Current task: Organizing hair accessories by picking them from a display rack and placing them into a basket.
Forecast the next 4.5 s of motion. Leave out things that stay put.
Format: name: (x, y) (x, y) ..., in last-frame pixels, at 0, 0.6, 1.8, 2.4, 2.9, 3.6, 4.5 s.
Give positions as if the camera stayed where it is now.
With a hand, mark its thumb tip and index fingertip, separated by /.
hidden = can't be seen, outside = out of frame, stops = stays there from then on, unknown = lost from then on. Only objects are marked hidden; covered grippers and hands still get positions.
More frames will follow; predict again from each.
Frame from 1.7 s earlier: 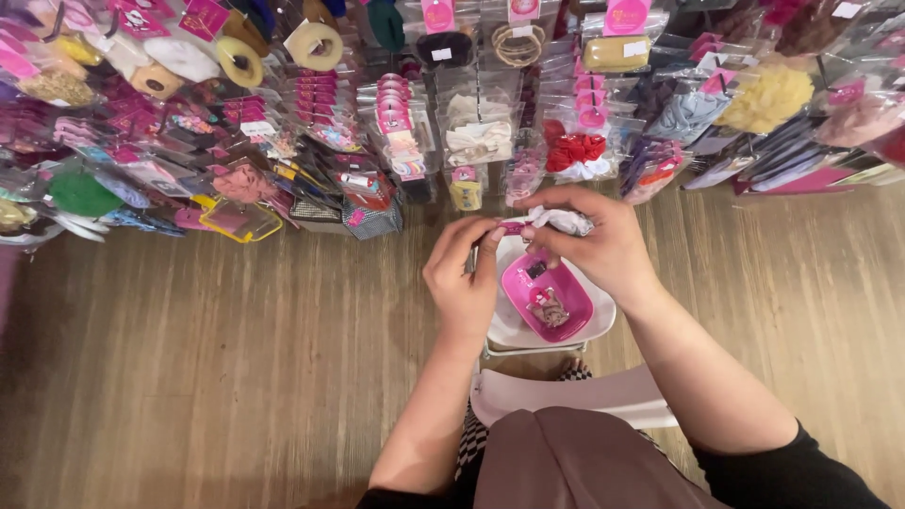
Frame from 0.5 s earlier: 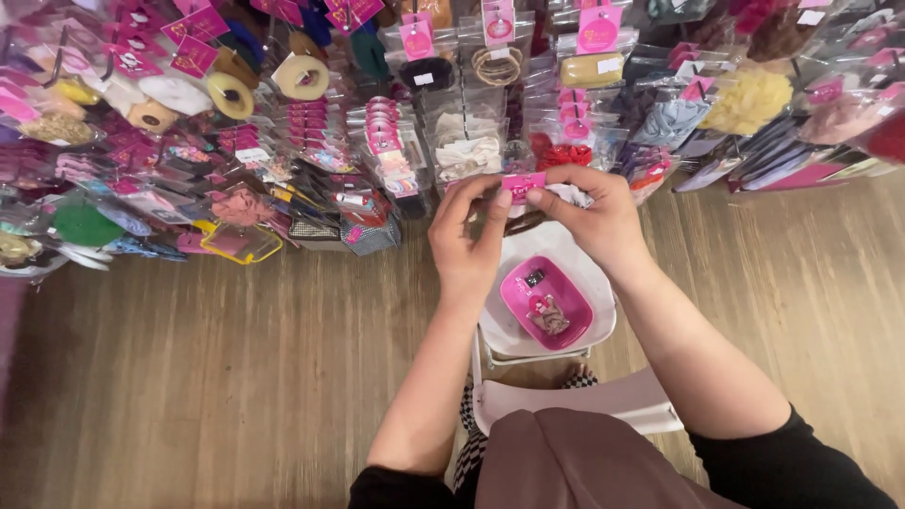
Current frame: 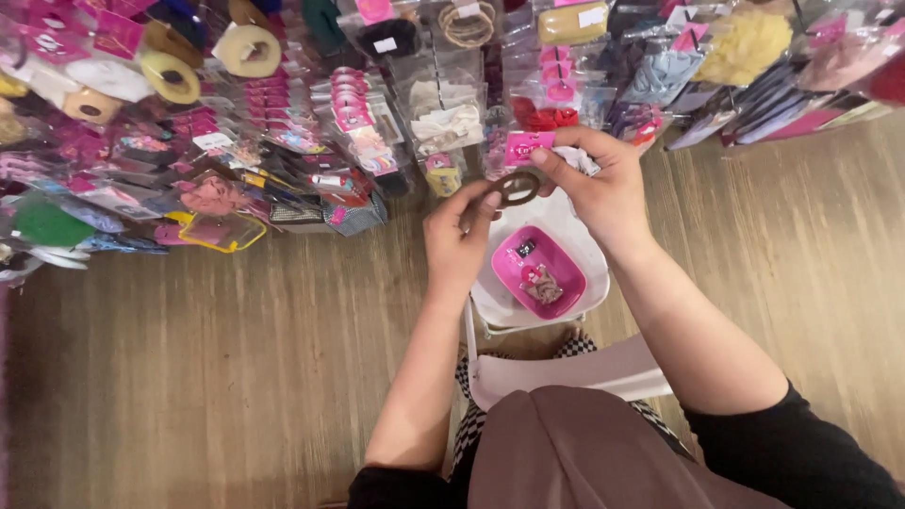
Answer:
brown hair tie pack with pink tag: (522, 173) (527, 172) (469, 15) stops
white cloth: (575, 160) (586, 158) (513, 5) (506, 7) (506, 4) (522, 81) (559, 267)
left hand: (492, 194)/(494, 184) (495, 194)/(493, 185) (475, 68)/(458, 9) (478, 66)/(459, 6) (475, 70)/(458, 2) (484, 97)/(466, 56) (525, 253)/(521, 239)
right hand: (535, 153)/(540, 143) (550, 146)/(550, 141) outside/(473, 2) outside/(471, 1) outside (509, 77)/(514, 42) (552, 269)/(548, 260)

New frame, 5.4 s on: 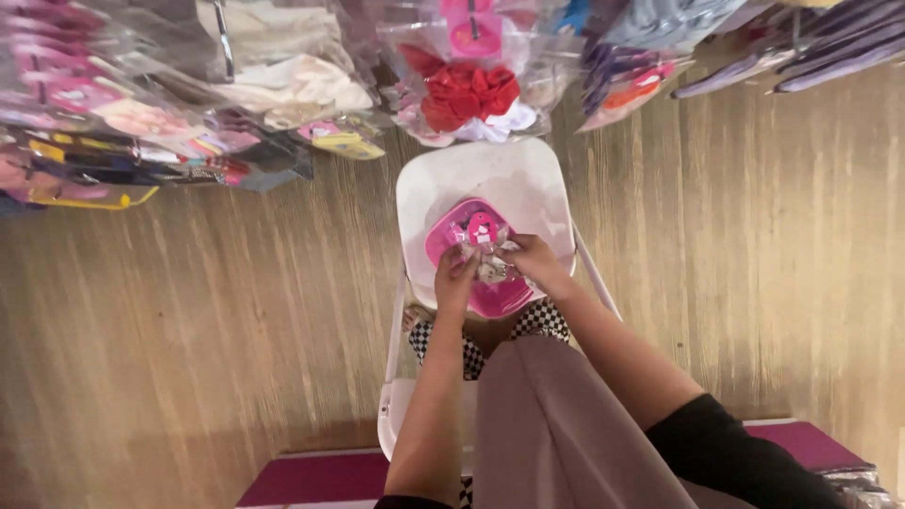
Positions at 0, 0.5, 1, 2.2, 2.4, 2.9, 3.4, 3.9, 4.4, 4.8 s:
white cloth: (509, 246) (513, 217) (553, 249) (676, 212) (658, 211) (789, 238) outside hidden hidden outside
beige scrunchie pack with pink tag: (489, 254) (511, 186) (564, 206) (650, 236) (644, 242) (672, 251) (760, 220) outside outside outside
left hand: (481, 252)/(457, 244) (483, 196)/(483, 177) (519, 185)/(521, 165) (643, 212)/(614, 179) (621, 201)/(594, 170) (617, 201)/(590, 185) (667, 186)/(630, 160) unknown
right hand: (488, 254)/(493, 245) (510, 261)/(514, 228) (563, 322)/(549, 255) (656, 249)/(664, 187) (650, 244)/(645, 202) (687, 239)/(731, 244) (841, 169)/outside unknown

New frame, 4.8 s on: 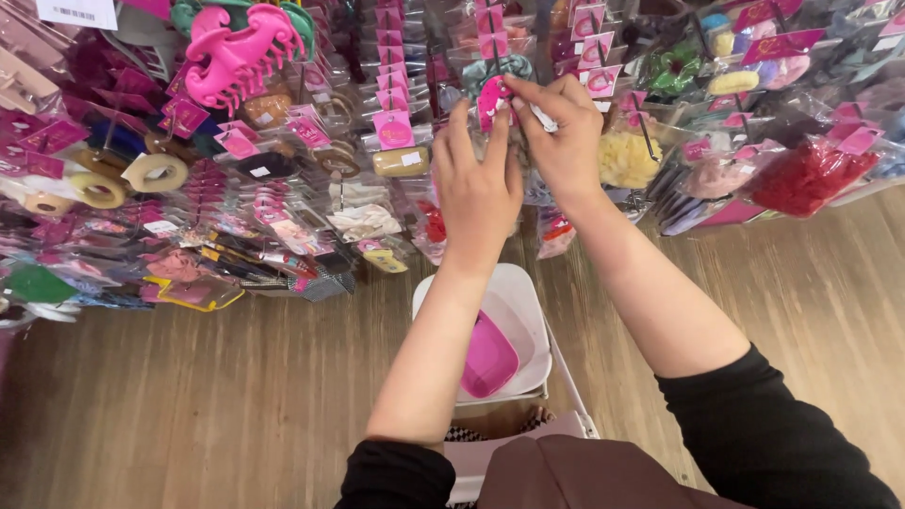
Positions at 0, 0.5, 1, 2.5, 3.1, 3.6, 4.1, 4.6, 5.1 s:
white cloth: (542, 116) (549, 225) (487, 347) (432, 330) (361, 344) (354, 318) (433, 281) (501, 253) (628, 233)
black hair tie pack with pink tag: (465, 324) (464, 320) (463, 317) (401, 323) (329, 354) (309, 324) (373, 280) (456, 258) (586, 234)
left hand: (504, 148)/(503, 112) (485, 228)/(491, 214) (465, 338)/(458, 328) (396, 315)/(404, 313) (329, 332)/(324, 335) (306, 310)/(304, 316) (371, 256)/(369, 248) (454, 233)/(446, 226) (556, 213)/(553, 199)
right hand: (517, 99)/(511, 74) (547, 222)/(543, 205) (486, 347)/(474, 334) (420, 328)/(420, 315) (331, 347)/(338, 329) (331, 328)/(342, 302) (399, 276)/(411, 256) (467, 240)/(479, 224) (595, 209)/(603, 209)

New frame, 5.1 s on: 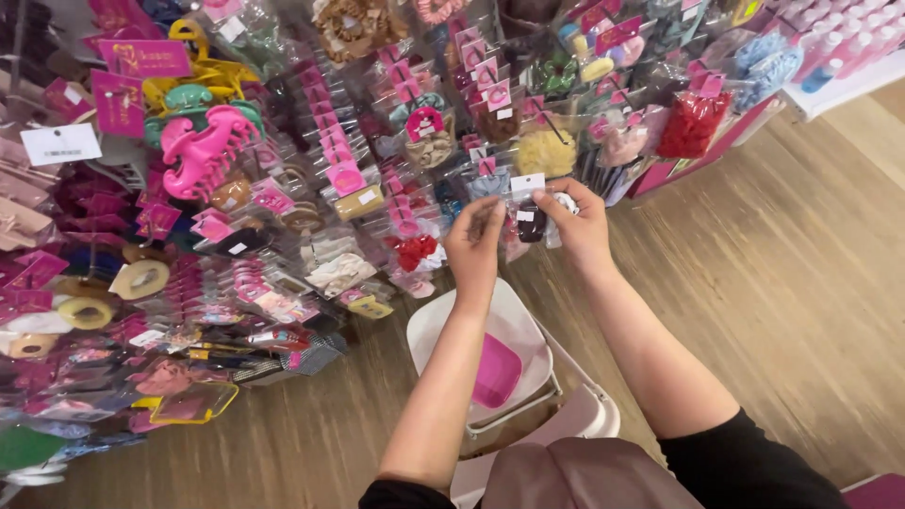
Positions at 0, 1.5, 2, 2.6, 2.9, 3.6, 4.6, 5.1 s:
brown hair tie pack with pink tag: (290, 211) (290, 211) (286, 215) (298, 220) (318, 222) (543, 128) (562, 85) (559, 82)
white cloth: (564, 204) (454, 197) (303, 232) (306, 232) (329, 234) (563, 146) (581, 95) (577, 92)
black hair tie pack with pink tag: (530, 213) (410, 207) (275, 290) (265, 301) (279, 295) (509, 169) (545, 100) (548, 99)
left hand: (502, 206)/(496, 196) (411, 205)/(409, 199) (270, 286)/(274, 284) (261, 295)/(271, 300) (272, 287)/(279, 289) (510, 160)/(500, 157) (552, 94)/(534, 93) (549, 91)/(536, 91)
right hand: (532, 193)/(539, 191) (420, 191)/(410, 187) (282, 214)/(280, 196) (291, 209)/(288, 198) (312, 212)/(309, 201) (553, 117)/(558, 103) (573, 70)/(575, 56) (571, 70)/(573, 49)

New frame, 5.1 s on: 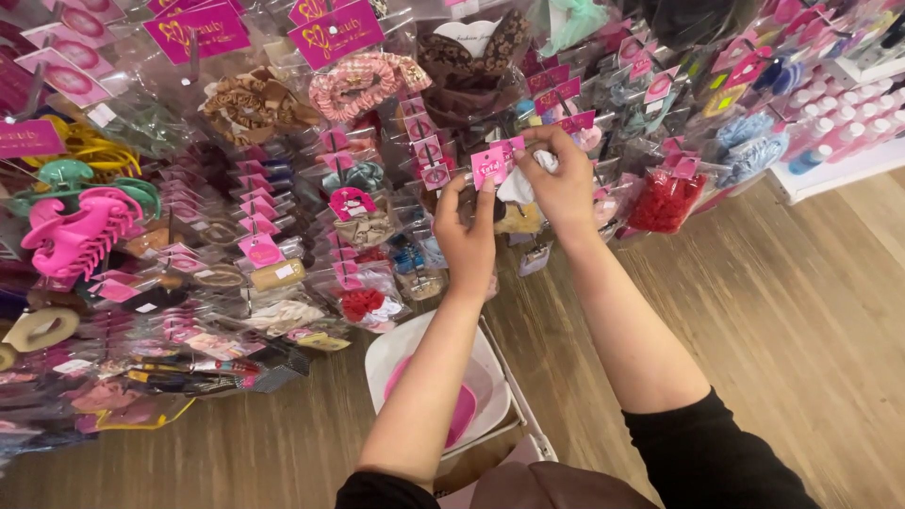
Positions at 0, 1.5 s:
white cloth: (525, 178) (532, 201)
black hair tie pack with pink tag: (486, 188) (511, 165)
left hand: (487, 183)/(476, 177) (492, 201)/(482, 193)
right hand: (520, 155)/(523, 133) (518, 169)/(541, 159)

